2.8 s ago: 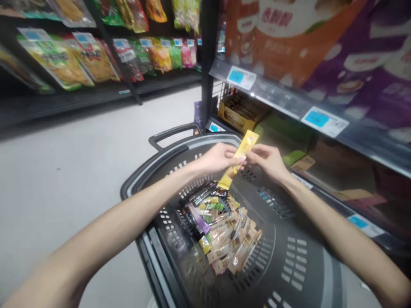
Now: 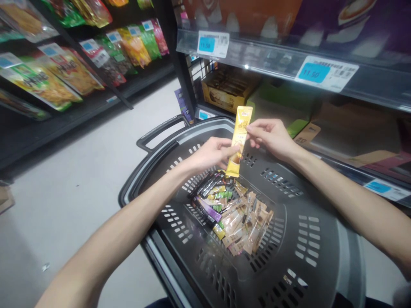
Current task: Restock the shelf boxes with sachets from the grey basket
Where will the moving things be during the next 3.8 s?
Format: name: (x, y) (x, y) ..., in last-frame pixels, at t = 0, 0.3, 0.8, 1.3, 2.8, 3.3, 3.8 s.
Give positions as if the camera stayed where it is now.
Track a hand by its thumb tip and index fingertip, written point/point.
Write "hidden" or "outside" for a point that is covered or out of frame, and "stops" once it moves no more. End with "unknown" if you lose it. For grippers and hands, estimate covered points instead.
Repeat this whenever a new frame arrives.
yellow drink sachet: (239, 141) (240, 138) (229, 144) (231, 117) hidden hidden hidden
left hand: (242, 149)/(243, 153) (245, 158)/(243, 149) (234, 145)/(238, 150) (226, 132)/(233, 120) (237, 171)/(255, 166) (238, 172)/(255, 172) (238, 170)/(254, 172)
right hand: (243, 128)/(246, 135) (244, 127)/(247, 133) (244, 147)/(236, 146) (235, 120)/(236, 123) (220, 71)/(224, 71) (224, 90)/(229, 91) (227, 95)/(226, 89)

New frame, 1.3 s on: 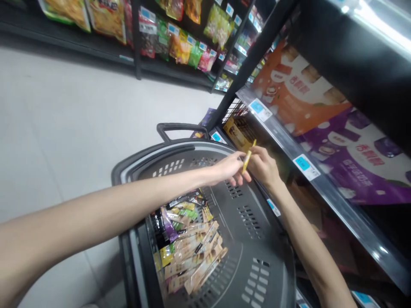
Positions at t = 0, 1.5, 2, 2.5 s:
left hand: (245, 165)/(248, 159) (236, 198)/(246, 200) (235, 198)/(244, 205) (236, 197)/(244, 204)
right hand: (249, 159)/(248, 162) (250, 122)/(250, 123) (241, 132)/(244, 134) (242, 136)/(243, 132)

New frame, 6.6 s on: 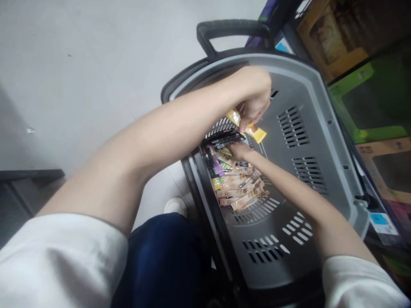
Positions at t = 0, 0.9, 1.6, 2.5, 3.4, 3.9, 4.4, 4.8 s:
yellow drink sachet: (247, 126) (260, 139) (274, 148) (311, 108) (307, 116) (301, 118) (305, 119) (308, 126)
yellow drink sachet: hidden (282, 146) (297, 129) (341, 118) (327, 121) (326, 125) (335, 124) (334, 132)
left hand: (243, 132)/(249, 128) (253, 139)/(252, 139) (279, 135)/(281, 133) (321, 119)/(310, 114) (318, 126)/(310, 117) (313, 127)/(305, 117) (314, 127)/(311, 119) (323, 132)/(316, 124)
right hand: (233, 159)/(232, 153) (279, 137)/(276, 146) (276, 148)/(279, 136) (336, 110)/(322, 114) (320, 114)/(313, 122) (321, 114)/(311, 124) (320, 118)/(312, 121) (318, 121)/(311, 124)

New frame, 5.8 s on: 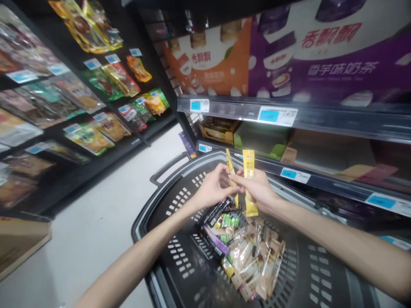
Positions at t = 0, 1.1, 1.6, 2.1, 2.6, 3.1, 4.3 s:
yellow drink sachet: (250, 182) hidden (259, 274) (262, 253) (209, 223) (233, 183) (229, 178)
left hand: (240, 189)/(229, 177) (214, 130)/(217, 131) (216, 136)/(224, 131) (222, 135)/(224, 130) (205, 148)/(206, 134) (233, 192)/(231, 176) (231, 183)/(228, 180)

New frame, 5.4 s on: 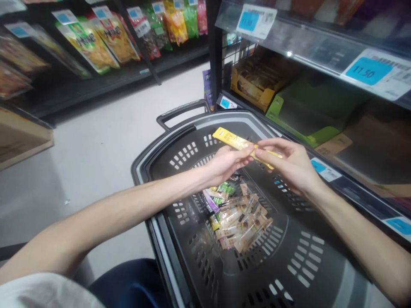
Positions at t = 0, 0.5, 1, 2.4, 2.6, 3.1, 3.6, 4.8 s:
yellow drink sachet: (247, 147) (250, 144) (247, 145) (257, 163) (274, 143) (268, 140) (267, 146) (259, 102)
left hand: (256, 147)/(255, 149) (256, 148)/(255, 146) (253, 146)/(251, 145) (262, 172)/(266, 165) (258, 164)/(258, 153) (253, 148)/(251, 140) (248, 152)/(249, 149) (258, 159)/(259, 151)
right hand: (253, 154)/(257, 145) (257, 150)/(262, 142) (251, 157)/(258, 151) (254, 161)/(256, 154) (263, 150)/(264, 147) (269, 140)/(268, 140) (270, 139)/(279, 140) (274, 120)/(277, 115)

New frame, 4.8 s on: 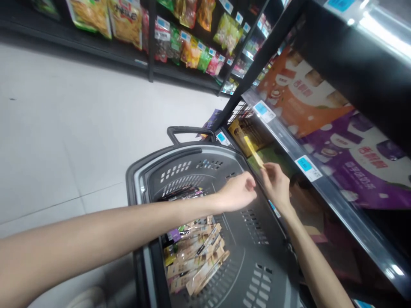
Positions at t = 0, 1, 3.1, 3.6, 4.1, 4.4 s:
yellow drink sachet: (255, 154) (238, 164) hidden hidden hidden hidden
left hand: (254, 195)/(254, 189) (244, 169)/(241, 173) unknown
right hand: (262, 170)/(262, 166) (251, 180)/(244, 179) (240, 140)/(240, 127) (197, 200)/(198, 201) (180, 209)/(177, 208) (183, 211)/(183, 213)

